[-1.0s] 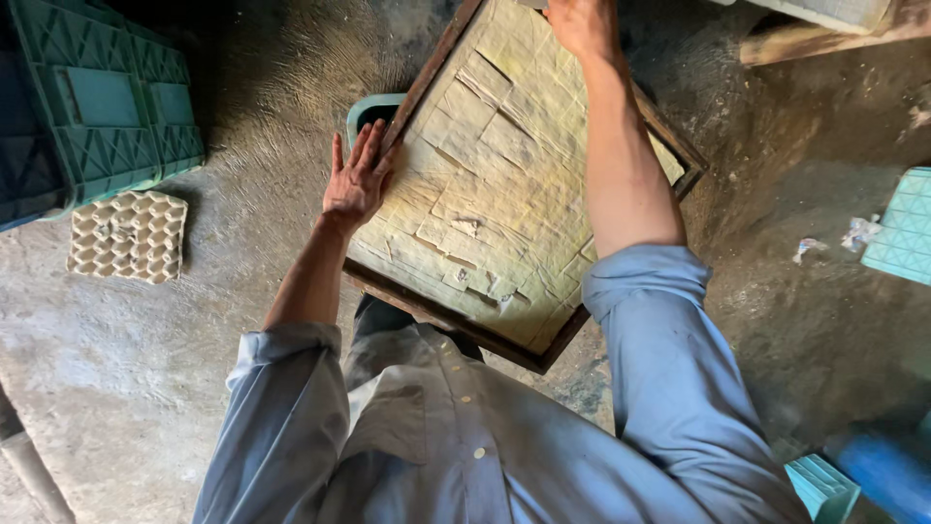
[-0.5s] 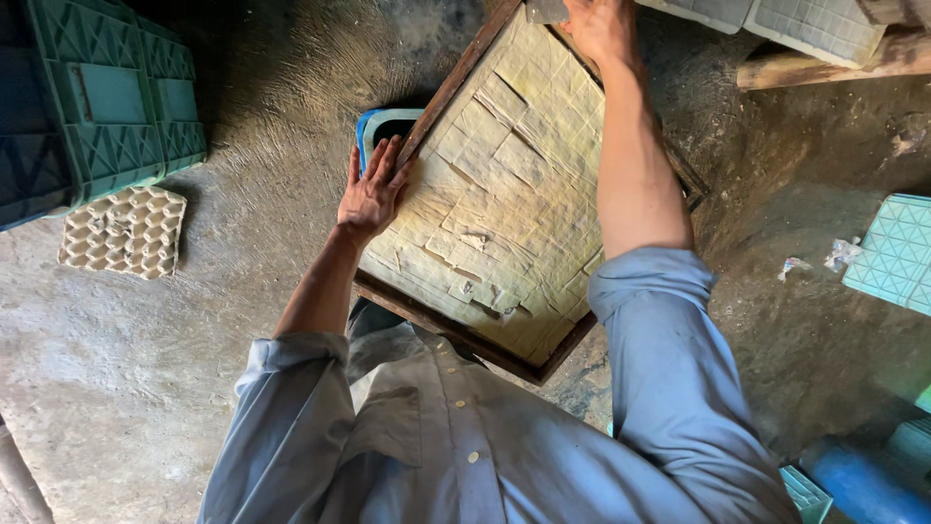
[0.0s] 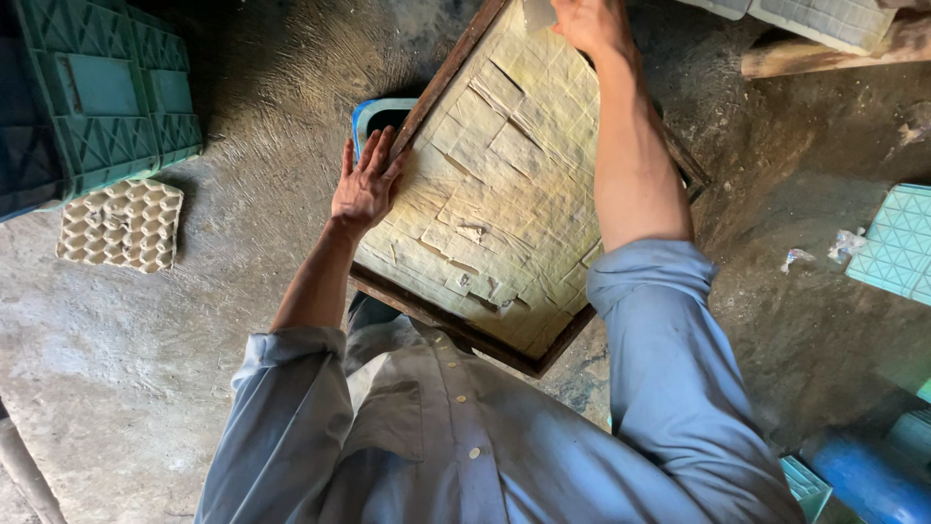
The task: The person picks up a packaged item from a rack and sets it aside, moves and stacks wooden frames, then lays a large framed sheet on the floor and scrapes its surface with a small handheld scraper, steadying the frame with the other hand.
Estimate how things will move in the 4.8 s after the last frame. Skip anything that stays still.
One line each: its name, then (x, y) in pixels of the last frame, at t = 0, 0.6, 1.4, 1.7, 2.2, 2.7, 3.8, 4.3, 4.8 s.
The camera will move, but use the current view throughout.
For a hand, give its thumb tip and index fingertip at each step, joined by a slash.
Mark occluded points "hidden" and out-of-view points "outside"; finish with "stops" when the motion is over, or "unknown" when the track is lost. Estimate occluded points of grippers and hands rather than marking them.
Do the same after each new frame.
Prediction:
small handheld scraper with pale handle: (558, 19) (574, 47) (573, 115) (574, 128) (581, 118) (579, 152) (572, 219) (569, 257) (570, 283)
left hand: (409, 168)/(419, 136) (409, 167)/(419, 131) (407, 168)/(418, 134) (408, 168)/(418, 133) (409, 168)/(418, 131) (408, 168)/(418, 133) (407, 165)/(419, 135) (404, 167)/(415, 133) (432, 215)/(444, 182)

